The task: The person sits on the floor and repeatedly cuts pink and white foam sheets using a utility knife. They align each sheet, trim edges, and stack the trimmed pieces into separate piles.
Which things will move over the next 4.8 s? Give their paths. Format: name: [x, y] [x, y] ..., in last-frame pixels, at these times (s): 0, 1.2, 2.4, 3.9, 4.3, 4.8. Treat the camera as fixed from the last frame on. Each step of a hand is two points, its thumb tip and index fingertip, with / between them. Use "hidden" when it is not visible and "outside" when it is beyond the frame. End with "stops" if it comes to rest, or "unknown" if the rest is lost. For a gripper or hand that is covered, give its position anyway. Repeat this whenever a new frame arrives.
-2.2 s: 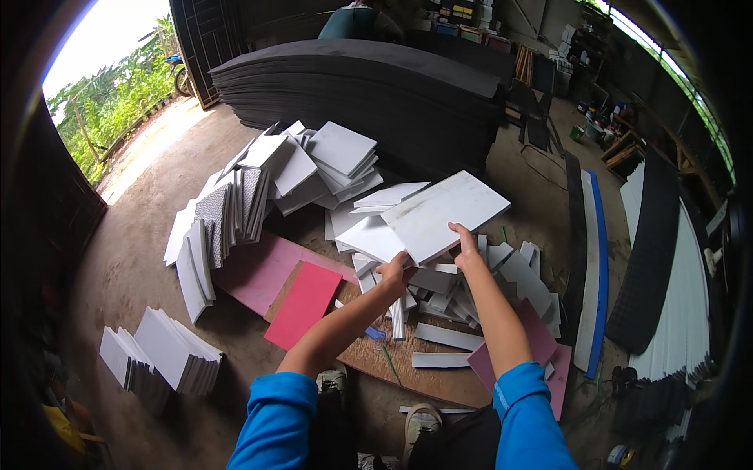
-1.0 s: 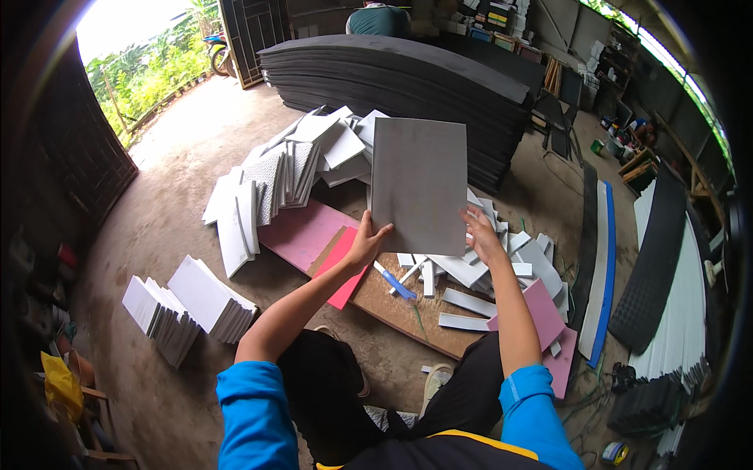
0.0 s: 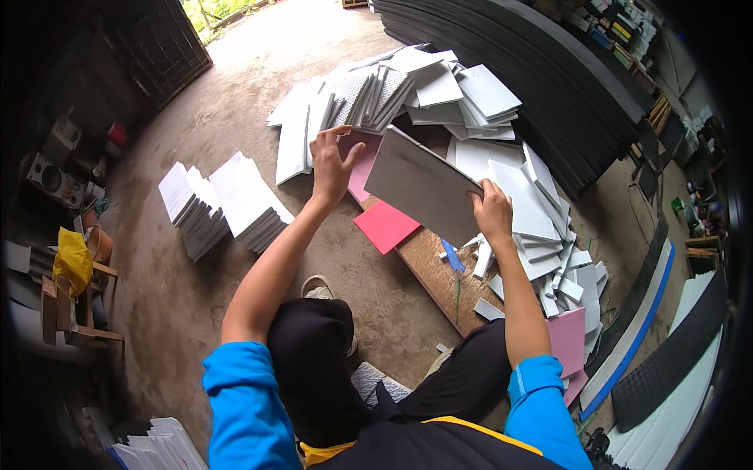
smudged white foam sheet: [424, 186] [408, 207] [405, 206] [405, 204] [406, 206] [401, 213]
red rectangular foam template: [387, 222] [340, 155] [396, 202] [396, 200] [398, 201] [395, 208]
left hand: [360, 151]/[350, 136] [348, 197]/[343, 196] [382, 255]/[373, 216] [386, 248]/[376, 220] [387, 246]/[378, 230] [377, 251]/[371, 234]
right hand: [474, 196]/[479, 187] [435, 222]/[444, 222] [419, 211]/[426, 199] [419, 210]/[427, 198] [419, 211]/[426, 198] [414, 219]/[424, 208]

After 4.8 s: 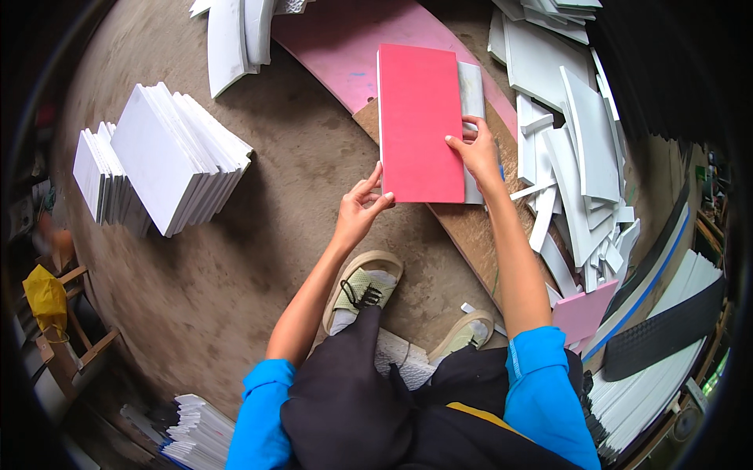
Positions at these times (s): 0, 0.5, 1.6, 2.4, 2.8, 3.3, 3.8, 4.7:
blue utility knife: [501, 173] [501, 173] [501, 173] [501, 173] [501, 173] [501, 173] [508, 174] [461, 75]
left hand: [393, 196]/[381, 162] [394, 205]/[398, 170] [411, 121]/[376, 89] [392, 203]/[386, 185] [391, 200]/[386, 183] [441, 146]/[439, 108] [436, 168]/[431, 104] [435, 188]/[429, 108]
right hand: [447, 138]/[461, 120] [442, 138]/[459, 123] [451, 142]/[463, 107] [451, 141]/[463, 107] [452, 142]/[463, 108] [447, 142]/[461, 117] [498, 185]/[511, 171] [457, 83]/[464, 88]

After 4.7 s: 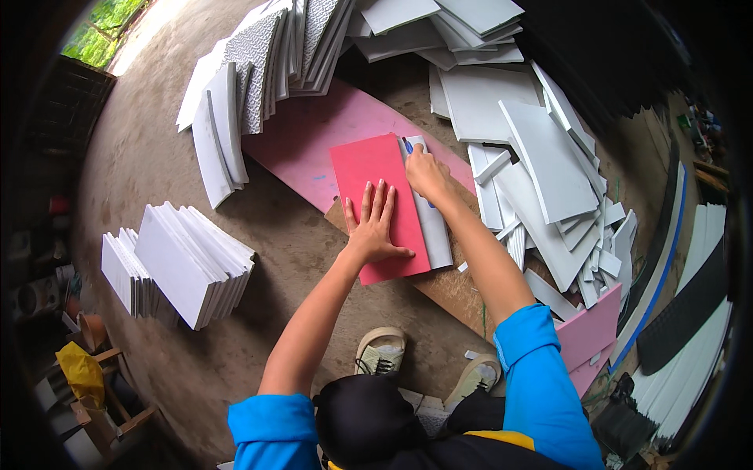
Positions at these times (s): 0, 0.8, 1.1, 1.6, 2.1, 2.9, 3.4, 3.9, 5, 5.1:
blue utility knife: [409, 149] [444, 290] [440, 283] [405, 149] [425, 232] [444, 232] [475, 210] [410, 167] [444, 183] [449, 169]
white foam offcut strip: [432, 211] [432, 211] [432, 211] [432, 211] [432, 211] [423, 190] [437, 189] [430, 212] [428, 194] [435, 181]
right hand: [410, 156]/[419, 156] [434, 262]/[442, 265] [438, 285]/[444, 287] [405, 152]/[412, 153] [422, 223]/[422, 229] [428, 235]/[449, 227] [453, 212]/[468, 199] [402, 156]/[411, 157] [435, 203]/[451, 185] [441, 196]/[455, 178]

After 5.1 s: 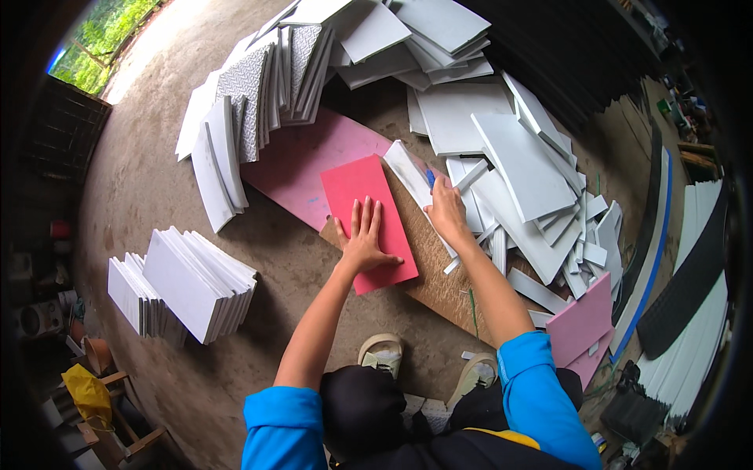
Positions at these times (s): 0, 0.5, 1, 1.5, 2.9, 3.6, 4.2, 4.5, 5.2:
smudged white foam sheet: hidden hidden [350, 223] [225, 206] [179, 275] stops
red rectangular foam template: [369, 224] [374, 222] [378, 212] [375, 209] [382, 211] stops
blue utility knife: [432, 182] [440, 199] [436, 219] stops
white foam offcut strip: [420, 194] [457, 169] [457, 169] [457, 169] [457, 169] [457, 169] [457, 169] hidden hidden
white foam sheet with ribbed back: [525, 167] [525, 167] [525, 167] [525, 167] [525, 167] [546, 162] [579, 161] [487, 179] [485, 203]
left hand: [400, 266]/[375, 203] [354, 241]/[341, 225] [357, 259]/[357, 258] [240, 262]/[237, 256] [399, 258]/[383, 226] [482, 213]/[472, 196] [495, 186]/[484, 155] [417, 248]/[417, 238] [388, 244]/[348, 218]
right hand: [427, 208]/[438, 190] [434, 209]/[448, 198] [404, 245]/[418, 220] [371, 223]/[377, 205] [454, 257]/[455, 245] [553, 193]/[558, 178] [671, 197]/[663, 178] [600, 200]/[540, 187] [538, 235]/[543, 200]

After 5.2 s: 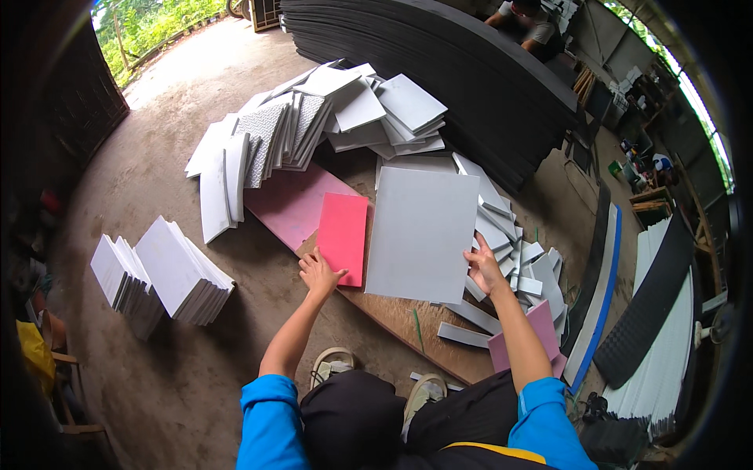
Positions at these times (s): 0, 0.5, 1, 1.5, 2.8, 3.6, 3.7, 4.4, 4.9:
white foam sheet with ribbed back: [421, 235] [401, 235] [400, 229] [459, 248] [444, 210] [443, 235] [431, 231] [455, 288] [454, 274]
mauve pink square foam template: [527, 338] [527, 338] [527, 338] [527, 338] [600, 252] [452, 246] [438, 252] [460, 319] [453, 297]
left hand: [344, 273]/[315, 248] [327, 255]/[308, 241] [320, 253]/[309, 240] [427, 232]/[427, 221] [394, 199]/[403, 201] [398, 252]/[398, 231] [387, 256]/[384, 232] [391, 272]/[410, 272] [398, 290]/[406, 259]
right hand: [463, 254]/[467, 231] [440, 246]/[446, 226] [438, 242]/[446, 223] [533, 270]/[527, 262] [622, 288]/[616, 277] [494, 280]/[505, 257] [484, 289]/[495, 266] [518, 308]/[518, 294] [484, 299]/[495, 281]

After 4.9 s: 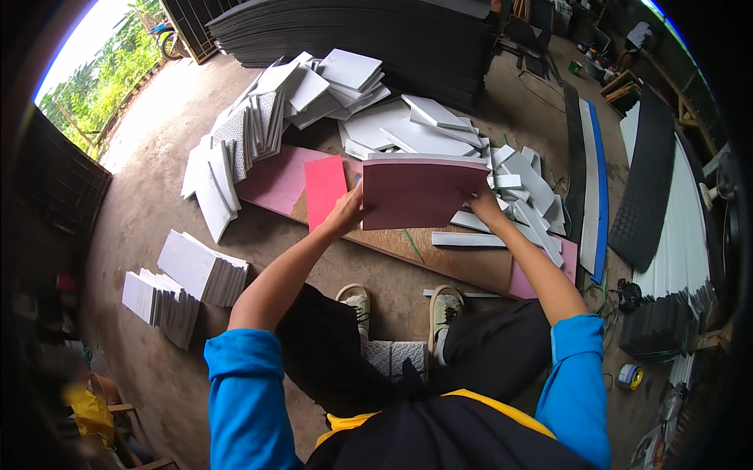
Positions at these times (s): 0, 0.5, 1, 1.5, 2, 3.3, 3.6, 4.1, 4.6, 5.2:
red rectangular foam template: [327, 193] [327, 193] [327, 193] [327, 193] [327, 193] [327, 193] [328, 188] [330, 181] [350, 160] [316, 201]
blue utility knife: [358, 181] [358, 181] [358, 181] [358, 181] hidden [365, 183] [381, 187] stops
white foam sheet with ribbed back: [424, 182] [412, 192] [411, 196] [430, 187] [389, 168] [312, 245] [302, 244] [302, 237] [328, 203] [329, 203]
mauve pink square foam template: [421, 194] [411, 201] [410, 203] [435, 185] [519, 185] [499, 199] stops
left hand: [376, 207]/[374, 178] [371, 196]/[362, 171] [370, 182]/[358, 173] [388, 178]/[400, 186] [371, 164]/[362, 165] [277, 265]/[287, 264] [270, 265]/[279, 263] [271, 260]/[280, 257] [304, 219]/[293, 215] [325, 247]/[310, 231]
right hand: [457, 194]/[462, 176] [452, 188]/[461, 173] [452, 182]/[462, 169] [471, 186]/[481, 188] [538, 204]/[541, 208] [378, 198]/[375, 182] [341, 208]/[359, 183] [345, 183]/[349, 180] [381, 154]/[384, 142] [346, 199]/[350, 188]

